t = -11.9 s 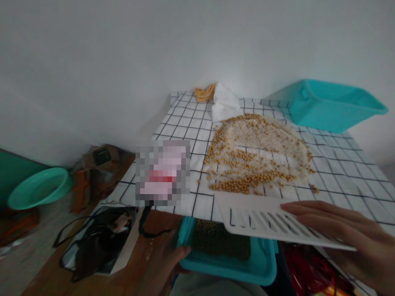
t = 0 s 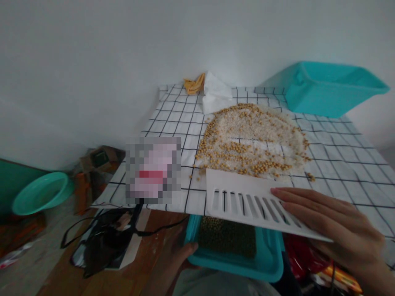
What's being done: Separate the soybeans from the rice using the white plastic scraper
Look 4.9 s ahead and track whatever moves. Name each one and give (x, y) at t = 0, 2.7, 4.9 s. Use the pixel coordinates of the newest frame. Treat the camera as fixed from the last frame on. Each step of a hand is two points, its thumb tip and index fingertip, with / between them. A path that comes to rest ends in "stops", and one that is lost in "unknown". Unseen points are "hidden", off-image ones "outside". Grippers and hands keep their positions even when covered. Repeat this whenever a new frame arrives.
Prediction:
white slotted plastic scraper: (259, 206) (306, 194) (314, 210)
right hand: (295, 223)/(278, 208) (328, 206)/(319, 200) (341, 219)/(331, 215)

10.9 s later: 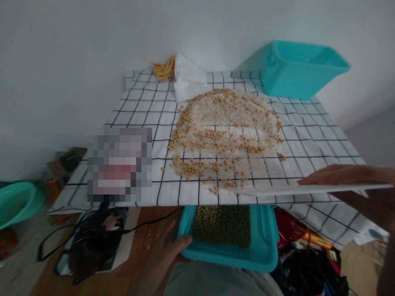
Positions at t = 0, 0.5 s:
right hand: (339, 194)/(321, 187) (339, 179)/(324, 179)

